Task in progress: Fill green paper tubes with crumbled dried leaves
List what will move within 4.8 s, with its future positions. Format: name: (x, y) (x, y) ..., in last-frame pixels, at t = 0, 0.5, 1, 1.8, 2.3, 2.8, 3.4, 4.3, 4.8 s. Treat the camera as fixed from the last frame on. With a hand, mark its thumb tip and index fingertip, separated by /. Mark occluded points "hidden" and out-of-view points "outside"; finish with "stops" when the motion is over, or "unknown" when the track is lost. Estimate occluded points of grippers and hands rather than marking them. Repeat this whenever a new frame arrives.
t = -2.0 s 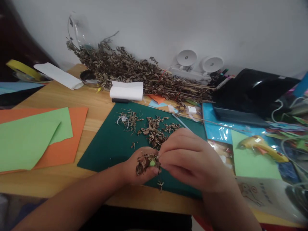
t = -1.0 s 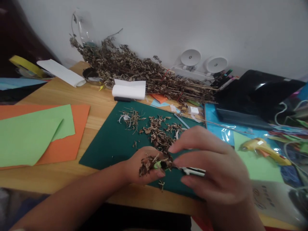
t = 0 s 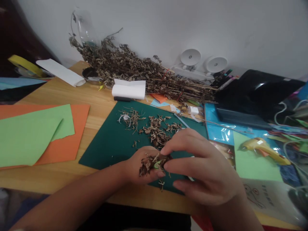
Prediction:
right hand: (176, 179)/(166, 175) (168, 172)/(167, 174) (166, 163)/(158, 166) (165, 162)/(165, 164) (168, 170)/(167, 172) (178, 180)/(168, 167) (168, 179)/(167, 166) (164, 187)/(164, 169) (168, 163)/(165, 166)

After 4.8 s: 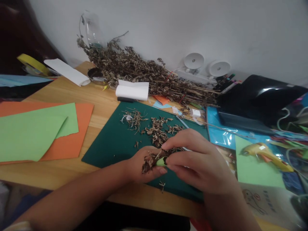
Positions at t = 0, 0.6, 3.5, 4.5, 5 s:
handful of crumbled dried leaves: (150, 162) (150, 162) (146, 162) (123, 151) (123, 151)
right hand: (170, 163)/(167, 166) (171, 177)/(165, 170) (173, 168)/(170, 168) (175, 171)/(173, 172) (174, 165)/(169, 167)

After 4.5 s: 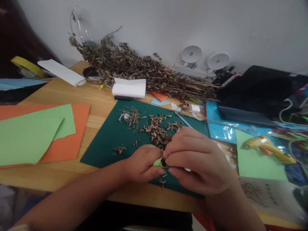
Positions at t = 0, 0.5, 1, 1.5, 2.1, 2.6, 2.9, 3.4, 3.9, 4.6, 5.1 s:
green paper tube: (158, 163) (158, 163) (159, 163) (160, 162) (149, 139) (148, 138) (153, 145) (151, 149) (151, 151) stops
small sprig of dried leaves: (163, 182) (163, 182) (163, 182) (163, 182) (163, 182) (161, 178) (179, 193) hidden hidden hidden hidden
right hand: (172, 169)/(169, 171) (171, 163)/(166, 165) (164, 182)/(162, 173) (197, 168)/(189, 164) (159, 177)/(154, 162) (166, 175)/(161, 176) (168, 172)/(165, 176) (156, 135)/(152, 138) (160, 151)/(159, 151) (160, 149)/(161, 153) (161, 147)/(159, 149)

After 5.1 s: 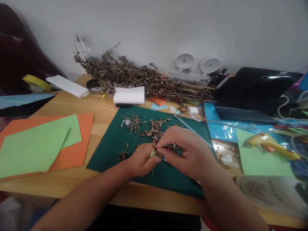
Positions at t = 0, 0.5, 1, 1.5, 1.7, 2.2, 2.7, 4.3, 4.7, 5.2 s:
right hand: (160, 148)/(158, 150) (163, 153)/(156, 154) (161, 150)/(157, 151) (161, 149)/(159, 151) (161, 153)/(159, 152) (160, 161)/(158, 158) (159, 156)/(159, 152) (162, 153)/(159, 150) (153, 165)/(158, 156) (159, 151)/(157, 154)

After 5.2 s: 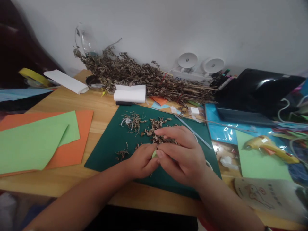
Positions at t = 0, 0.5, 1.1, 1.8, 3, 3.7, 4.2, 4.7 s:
left hand: (161, 160)/(163, 157) (164, 165)/(171, 155) (164, 162)/(160, 162) (164, 162)/(161, 161) (164, 164)/(161, 163) (165, 163)/(163, 160) (165, 165)/(163, 163) (165, 166)/(162, 163)
right hand: (161, 152)/(159, 155) (160, 153)/(147, 153) (167, 155)/(161, 147) (167, 156)/(162, 154) (164, 166)/(165, 156) (163, 157)/(164, 151) (163, 162)/(163, 158) (168, 166)/(165, 160)

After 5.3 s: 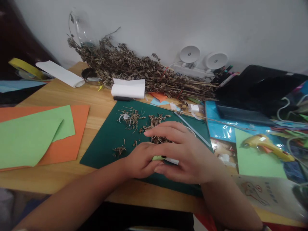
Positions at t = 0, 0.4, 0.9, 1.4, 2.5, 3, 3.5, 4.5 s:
green paper tube: (157, 158) (156, 158) (159, 155) (160, 157) (159, 158) (158, 165) stops
left hand: (164, 164)/(171, 160) (164, 164)/(165, 161) (164, 164)/(161, 161) (164, 165)/(161, 161) (164, 167)/(161, 163) (164, 174)/(160, 169) unknown
right hand: (156, 164)/(150, 159) (162, 158)/(154, 156) (171, 158)/(167, 149) (169, 154)/(168, 154) (170, 156)/(170, 159) (173, 164)/(164, 168) (170, 167)/(166, 171) (168, 166)/(167, 172)

